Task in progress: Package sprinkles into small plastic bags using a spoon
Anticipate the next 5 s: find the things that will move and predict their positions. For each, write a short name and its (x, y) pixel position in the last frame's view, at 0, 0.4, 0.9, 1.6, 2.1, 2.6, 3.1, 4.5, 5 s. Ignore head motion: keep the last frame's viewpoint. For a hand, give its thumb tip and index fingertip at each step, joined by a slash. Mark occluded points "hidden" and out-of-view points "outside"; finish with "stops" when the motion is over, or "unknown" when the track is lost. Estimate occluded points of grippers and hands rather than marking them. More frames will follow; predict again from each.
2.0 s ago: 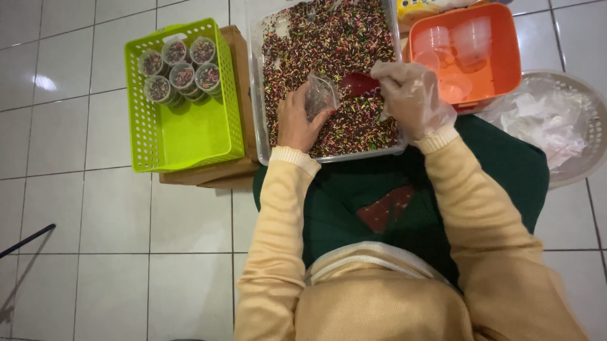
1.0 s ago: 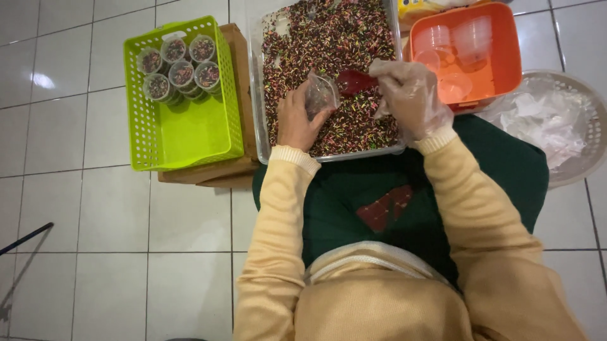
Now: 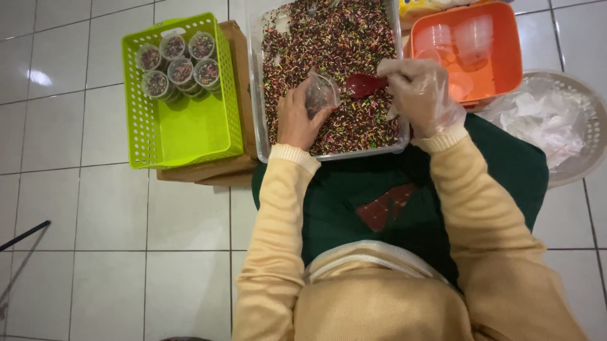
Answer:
dark red plastic spoon: (364, 85) (341, 77) (359, 78) (362, 77) (358, 71) (383, 83) (364, 80) (349, 75) (358, 74)
right hand: (395, 76)/(375, 81) (372, 78)/(359, 76) (377, 76)/(364, 74) (376, 74)/(373, 71) (385, 73)/(371, 74) (403, 83)/(395, 96) (377, 77)/(371, 74) (375, 71)/(368, 72) (375, 76)/(371, 72)

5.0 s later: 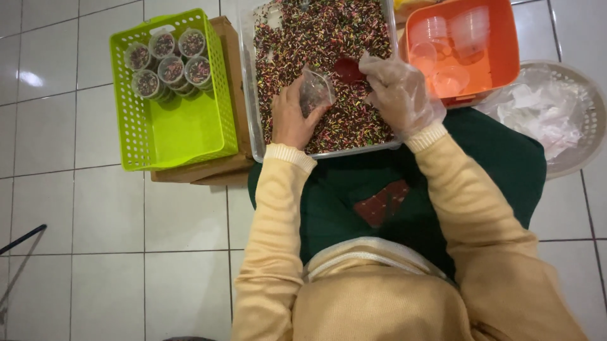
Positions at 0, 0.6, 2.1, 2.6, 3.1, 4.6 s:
dark red plastic spoon: (350, 70) (343, 58) (341, 43) (357, 61) (333, 71) (354, 66)
right hand: (368, 72)/(363, 68) (371, 64)/(359, 57) (372, 51)/(356, 38) (379, 59)/(368, 59) (366, 70)/(351, 67) (391, 63)/(372, 62)

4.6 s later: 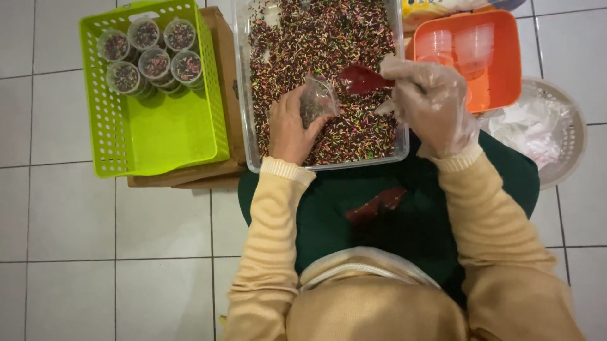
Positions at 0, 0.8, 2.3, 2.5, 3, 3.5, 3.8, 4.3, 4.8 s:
dark red plastic spoon: (363, 80) (376, 79) (365, 73) (365, 80) (353, 71) (362, 75) (347, 77) (365, 82) (345, 83)
right hand: (403, 80)/(383, 77) (411, 73)/(391, 72) (381, 85)/(383, 74) (395, 75)/(381, 76) (387, 79)/(374, 75) (387, 76)/(379, 69) (389, 81)/(374, 76) (387, 85)/(382, 79) (384, 86)/(373, 79)

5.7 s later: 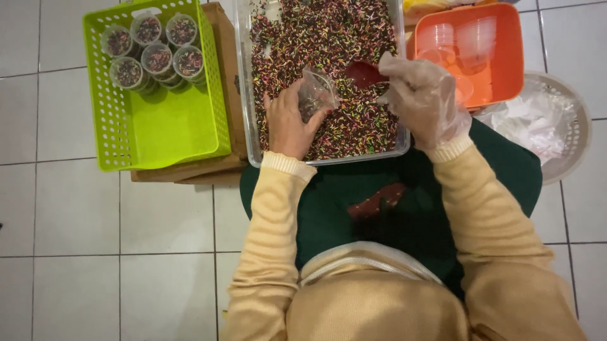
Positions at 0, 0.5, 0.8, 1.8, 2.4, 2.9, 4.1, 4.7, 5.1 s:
dark red plastic spoon: (365, 75) (345, 73) (366, 64) (364, 72) (372, 71) (373, 81) (346, 76) (321, 38) (378, 45)
right hand: (393, 72)/(381, 73) (380, 83)/(371, 76) (391, 70)/(384, 65) (394, 70)/(380, 67) (401, 76)/(390, 67) (404, 64)/(393, 74) (383, 75)/(373, 70) (366, 52)/(331, 31) (409, 49)/(395, 40)

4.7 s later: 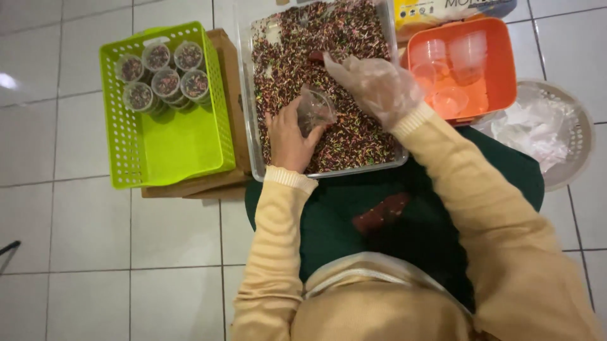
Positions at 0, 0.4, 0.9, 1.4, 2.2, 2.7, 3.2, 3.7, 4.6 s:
dark red plastic spoon: (318, 58) (371, 63) (372, 81) (357, 78) (348, 87) (374, 92) (356, 81) (363, 82) (369, 79)
right hand: (361, 70)/(327, 51) (400, 66)/(387, 59) (405, 68)/(394, 70) (380, 86)/(374, 77) (379, 94)/(372, 85) (407, 77)/(388, 78) (382, 91)/(373, 82) (390, 78)/(380, 71) (392, 72)/(382, 67)

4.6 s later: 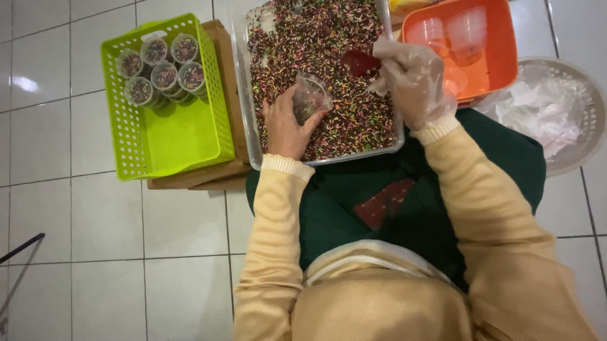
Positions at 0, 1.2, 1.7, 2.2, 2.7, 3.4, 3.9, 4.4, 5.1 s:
dark red plastic spoon: (361, 63) (332, 74) (356, 75) (334, 73) (350, 66) (357, 71) (331, 84) (361, 87) (342, 74)
right hand: (384, 54)/(373, 50) (368, 70)/(357, 67) (381, 65)/(367, 65) (369, 74)/(358, 72) (378, 59)/(364, 55) (385, 64)/(374, 63) (372, 75)/(360, 75) (392, 77)/(377, 81) (370, 72)/(359, 70)

